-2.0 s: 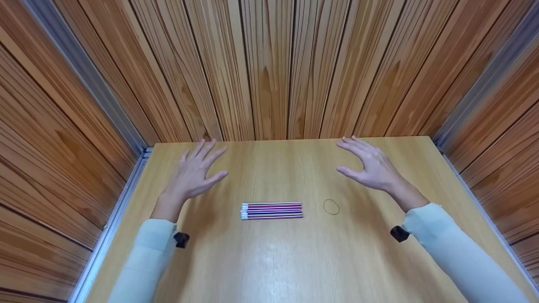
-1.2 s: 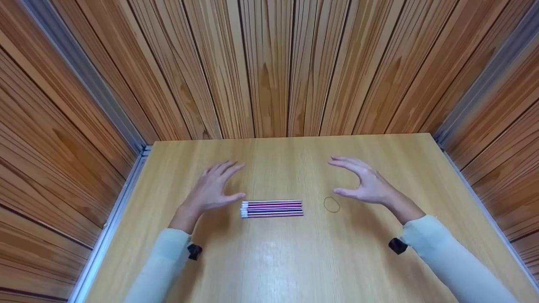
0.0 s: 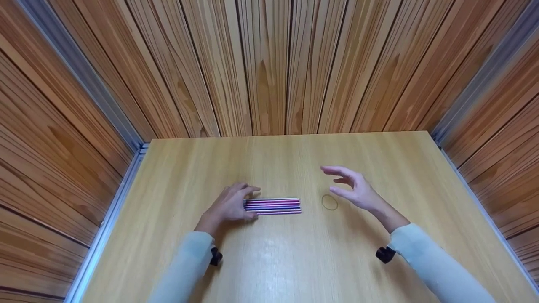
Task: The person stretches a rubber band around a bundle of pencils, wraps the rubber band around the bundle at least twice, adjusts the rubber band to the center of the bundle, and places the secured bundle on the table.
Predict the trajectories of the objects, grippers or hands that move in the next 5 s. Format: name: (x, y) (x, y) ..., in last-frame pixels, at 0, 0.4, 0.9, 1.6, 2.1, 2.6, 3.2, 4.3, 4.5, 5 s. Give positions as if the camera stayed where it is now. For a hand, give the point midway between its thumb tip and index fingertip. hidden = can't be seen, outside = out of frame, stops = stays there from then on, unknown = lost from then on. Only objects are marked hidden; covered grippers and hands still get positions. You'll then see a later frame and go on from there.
bundle of colored pencils: (271, 206) (271, 207) (271, 206) (270, 205) (270, 203) (270, 203) (270, 204) (266, 188) (266, 184) (267, 178)
left hand: (263, 204) (263, 208) (262, 211) (264, 212) (265, 211) (265, 211) (264, 210) (262, 194) (262, 190) (262, 183)
right hand: (330, 179) (328, 179) (326, 178) (320, 171) (318, 170) stops

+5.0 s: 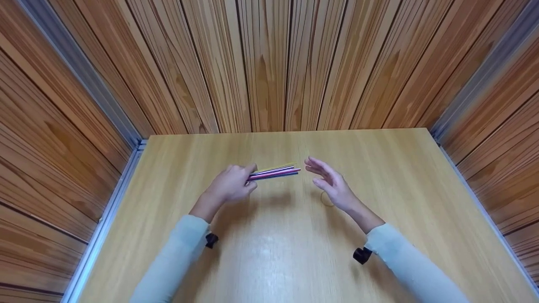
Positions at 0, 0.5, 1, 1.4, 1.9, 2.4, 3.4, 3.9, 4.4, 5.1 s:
right hand: (315, 168) (311, 170) (308, 176) (306, 178) (304, 179) (306, 179) (302, 181) (300, 181) (298, 182) (317, 177)

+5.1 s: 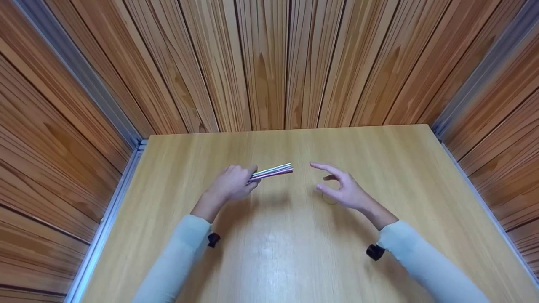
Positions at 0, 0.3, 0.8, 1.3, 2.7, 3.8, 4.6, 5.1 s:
tan rubber band: (329, 197) (329, 197) (329, 197) (329, 197) (325, 194) (323, 183) (320, 182) (319, 188)
right hand: (318, 176) (321, 179) (326, 195) (329, 206) (330, 196) (328, 180) (323, 179) (318, 185)

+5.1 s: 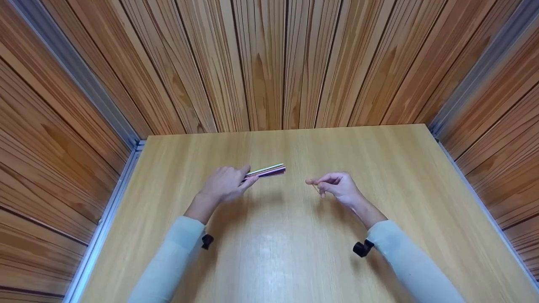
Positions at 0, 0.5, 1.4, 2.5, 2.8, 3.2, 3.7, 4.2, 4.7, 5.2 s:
bundle of colored pencils: (256, 174) (256, 173) (262, 175) (276, 183) (279, 188) (279, 193) (266, 175) (262, 166) (262, 155) (269, 160)
tan rubber band: (317, 188) (310, 188) (311, 181) (299, 179) (296, 178) (297, 174) (289, 180) (288, 180) (305, 176) (310, 174)
left hand: (255, 180) (255, 180) (261, 180) (276, 186) (279, 191) (283, 193) (268, 181) (264, 175) (266, 165) (269, 165)
right hand: (316, 185) (309, 189) (308, 181) (294, 180) (292, 177) (292, 168) (291, 185) (288, 184) (303, 169) (310, 162)

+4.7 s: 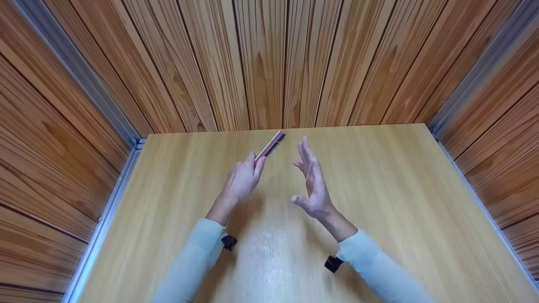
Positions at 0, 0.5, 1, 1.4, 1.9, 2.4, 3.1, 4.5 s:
bundle of colored pencils: (263, 154) (269, 159) (278, 169) (281, 177) (280, 183) (280, 190) (269, 164) (277, 166)
tan rubber band: (305, 175) (311, 173) (308, 171) (304, 175) (300, 175) (298, 178) (294, 174) (308, 164)
left hand: (267, 163) (269, 164) (276, 173) (279, 180) (281, 186) (281, 193) (270, 170) (274, 170)
right hand: (303, 169) (311, 162) (305, 166) (296, 172) (294, 176) (295, 171) (299, 181) (308, 156)

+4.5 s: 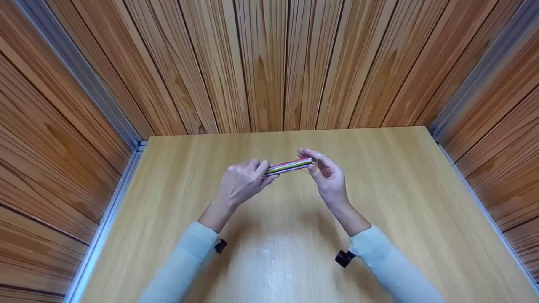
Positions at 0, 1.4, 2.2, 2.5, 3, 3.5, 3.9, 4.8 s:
bundle of colored pencils: (278, 168) (275, 174) (279, 171) (280, 173) (284, 175) (283, 173) (287, 174) (290, 176)
tan rubber band: (309, 166) (296, 171) (302, 169) (303, 172) (304, 174) (304, 172) (306, 172) (301, 176)
left hand: (275, 172) (274, 177) (270, 172) (275, 176) (280, 178) (277, 176) (282, 176) (284, 178)
right hand: (309, 158) (304, 173) (310, 170) (309, 173) (307, 178) (311, 175) (313, 175) (308, 179)

